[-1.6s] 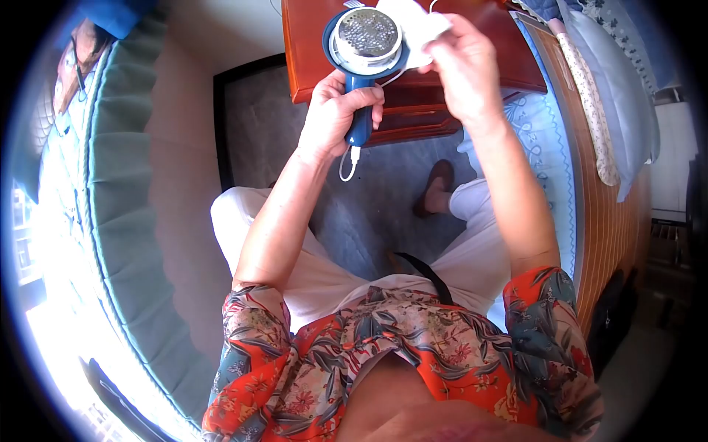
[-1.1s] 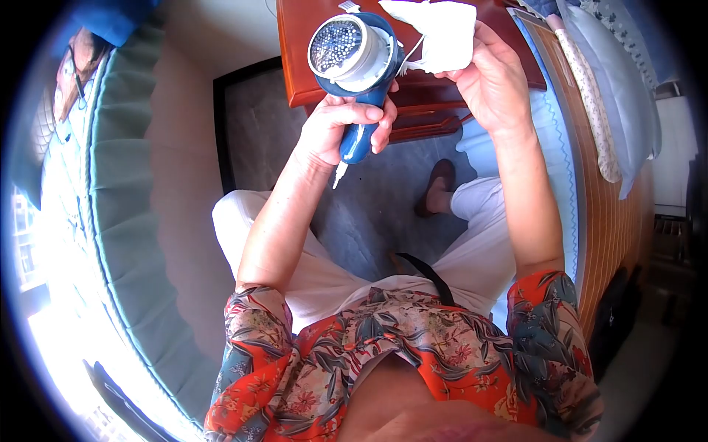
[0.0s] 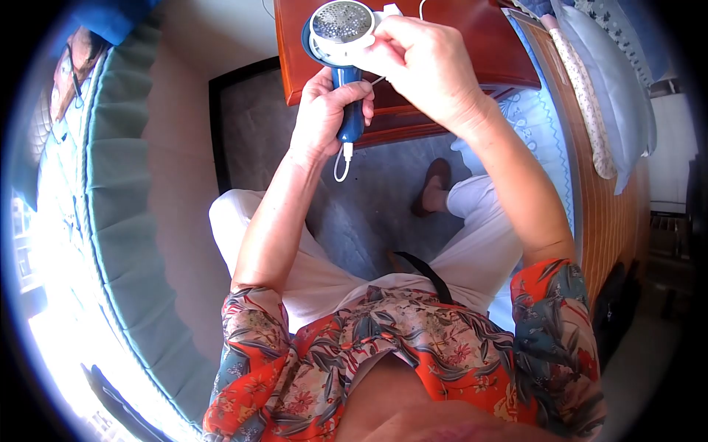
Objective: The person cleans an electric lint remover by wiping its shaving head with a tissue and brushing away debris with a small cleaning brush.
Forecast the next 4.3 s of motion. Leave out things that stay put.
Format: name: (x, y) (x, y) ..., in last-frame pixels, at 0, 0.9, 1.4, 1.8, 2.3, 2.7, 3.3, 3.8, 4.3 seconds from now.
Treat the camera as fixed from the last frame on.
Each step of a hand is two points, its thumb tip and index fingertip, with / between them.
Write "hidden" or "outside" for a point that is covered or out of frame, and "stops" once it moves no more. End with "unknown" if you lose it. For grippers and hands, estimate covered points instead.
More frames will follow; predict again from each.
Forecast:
blue electric lint remover with white cord: (345, 61) (366, 74) (351, 70) (354, 63) (378, 67) (373, 75) (381, 70) stops
white tissue: (378, 27) (394, 22) (377, 42) (394, 81) (406, 26) (363, 46) (393, 25) (430, 30) (465, 19)
left hand: (367, 85)/(361, 79) (382, 106)/(392, 88) (374, 84)/(369, 82) (369, 82)/(361, 78) (384, 95)/(374, 87) (378, 96)/(367, 86) (377, 98)/(360, 75) (381, 99)/(367, 76) (387, 100)/(379, 84)
right hand: (366, 45)/(374, 40) (387, 19)/(381, 18) (372, 48)/(380, 51) (398, 55)/(384, 63) (426, 1)/outside (384, 56)/(348, 16) (392, 35)/(401, 35) (416, 31)/(418, 35) (481, 13)/outside

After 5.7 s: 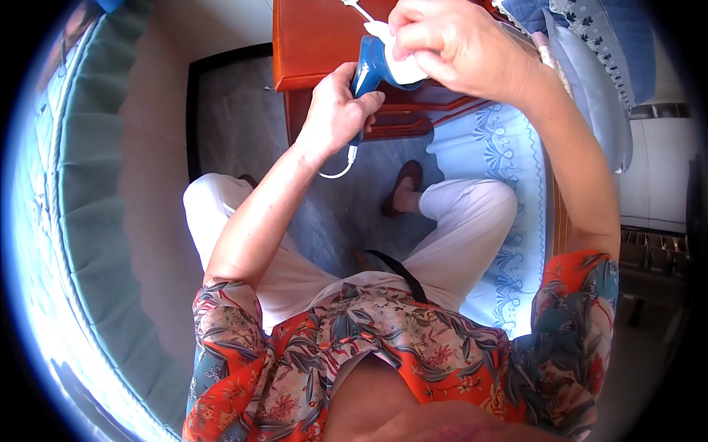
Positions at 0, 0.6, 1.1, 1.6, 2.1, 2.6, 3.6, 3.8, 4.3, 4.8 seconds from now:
blue electric lint remover with white cord: (374, 69) (370, 62) (363, 64) (366, 66) (368, 71) (374, 76) (384, 85) (389, 90) (381, 84) (371, 85)
white tissue: (398, 51) (425, 47) (395, 48) (410, 66) (404, 38) (382, 36) (420, 59) (420, 67) (398, 65) (377, 68)
left hand: (382, 95)/(376, 86) (383, 90)/(375, 88) (382, 86)/(377, 83) (384, 94)/(398, 86) (383, 98)/(395, 89) (389, 105)/(392, 99) (396, 122)/(396, 112) (401, 127)/(400, 117) (398, 114)/(393, 111) (394, 107)/(387, 104)
right hand: (405, 58)/(390, 42) (439, 51)/(426, 42) (402, 55)/(400, 43) (404, 51)/(404, 44) (403, 28)/(406, 18) (374, 33)/(377, 9) (418, 42)/(424, 44) (413, 50)/(417, 56) (388, 40)/(404, 40) (365, 44)/(382, 42)

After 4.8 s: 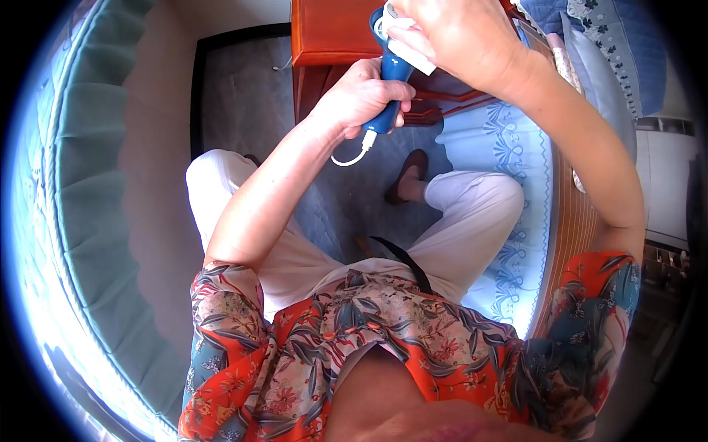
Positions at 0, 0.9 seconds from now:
blue electric lint remover with white cord: (395, 66) (296, 10)
white tissue: (409, 46) (429, 43)
left hand: (417, 90)/(410, 87) (333, 21)/(333, 17)
right hand: (399, 22)/(416, 22) (414, 25)/(420, 22)

